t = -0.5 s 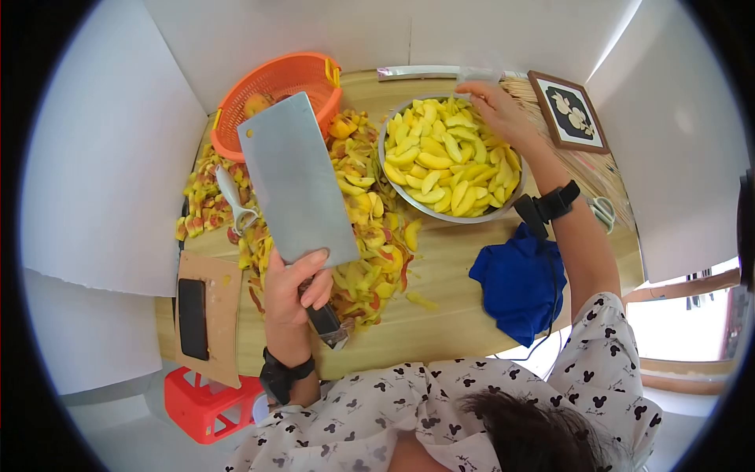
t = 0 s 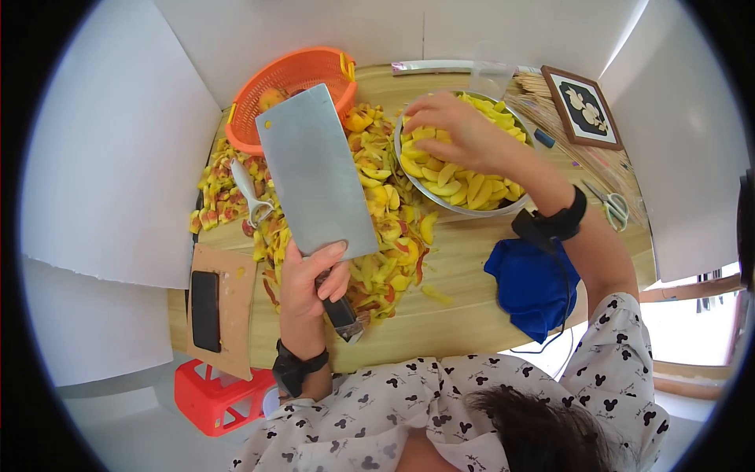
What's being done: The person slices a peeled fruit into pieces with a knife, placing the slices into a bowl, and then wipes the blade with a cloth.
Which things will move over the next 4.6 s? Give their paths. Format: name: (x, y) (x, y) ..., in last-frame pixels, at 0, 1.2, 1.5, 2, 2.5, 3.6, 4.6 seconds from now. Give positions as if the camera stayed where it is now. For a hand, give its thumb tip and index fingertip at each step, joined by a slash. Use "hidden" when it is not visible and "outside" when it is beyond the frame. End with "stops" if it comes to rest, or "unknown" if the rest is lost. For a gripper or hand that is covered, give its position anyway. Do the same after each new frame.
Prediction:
steel cleaver with black handle: (320, 189) (318, 196) (314, 196) (317, 200) (328, 202) (386, 222) (521, 272)
blue cloth: (533, 284) (533, 284) (533, 284) (533, 284) (533, 284) (538, 279) (550, 269)
left hand: (339, 245)/(333, 228) (337, 252)/(334, 236) (335, 252)/(332, 238) (337, 248)/(334, 237) (347, 247)/(345, 237) (400, 271)/(393, 262) (521, 315)/(518, 306)
right hand: (421, 143)/(414, 133) (440, 224)/(433, 215) (436, 222)/(433, 214) (490, 166)/(479, 146) (517, 140)/(518, 129) (579, 248)/(572, 251) (566, 241)/(574, 217)

